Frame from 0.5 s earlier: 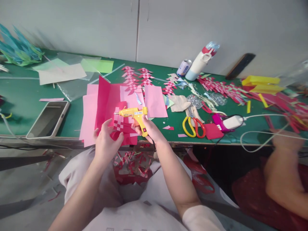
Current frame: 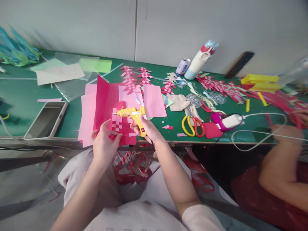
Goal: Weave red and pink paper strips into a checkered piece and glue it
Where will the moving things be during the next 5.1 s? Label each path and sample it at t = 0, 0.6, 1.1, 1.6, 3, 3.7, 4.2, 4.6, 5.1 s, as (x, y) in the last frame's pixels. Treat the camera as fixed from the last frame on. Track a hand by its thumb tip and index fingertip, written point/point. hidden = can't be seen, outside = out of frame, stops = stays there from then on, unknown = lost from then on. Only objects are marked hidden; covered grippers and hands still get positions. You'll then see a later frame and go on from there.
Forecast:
yellow hot glue gun: (135, 115) (135, 115) (136, 115) (144, 112) (145, 117) (147, 116) (144, 122) (144, 123) (140, 124)
left hand: (120, 133)/(111, 120) (120, 157)/(123, 151) (114, 128)/(110, 120) (114, 121)/(110, 115) (122, 141)/(126, 134) (121, 137)/(120, 125) (120, 135)/(120, 124) (118, 134)/(119, 124) (117, 134)/(119, 124)
right hand: (141, 114)/(132, 126) (142, 113)/(132, 127) (141, 113)/(131, 126) (152, 111)/(138, 124) (151, 116)/(147, 132) (154, 116)/(145, 128) (148, 121)/(144, 134) (147, 123)/(145, 135) (142, 124)/(142, 135)

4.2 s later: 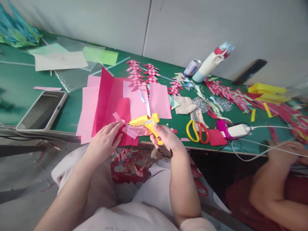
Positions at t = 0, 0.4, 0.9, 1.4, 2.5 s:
yellow hot glue gun: (149, 123) (149, 124) (144, 125) stops
right hand: (154, 123)/(148, 136) (152, 124)/(148, 137) (147, 125)/(145, 137) stops

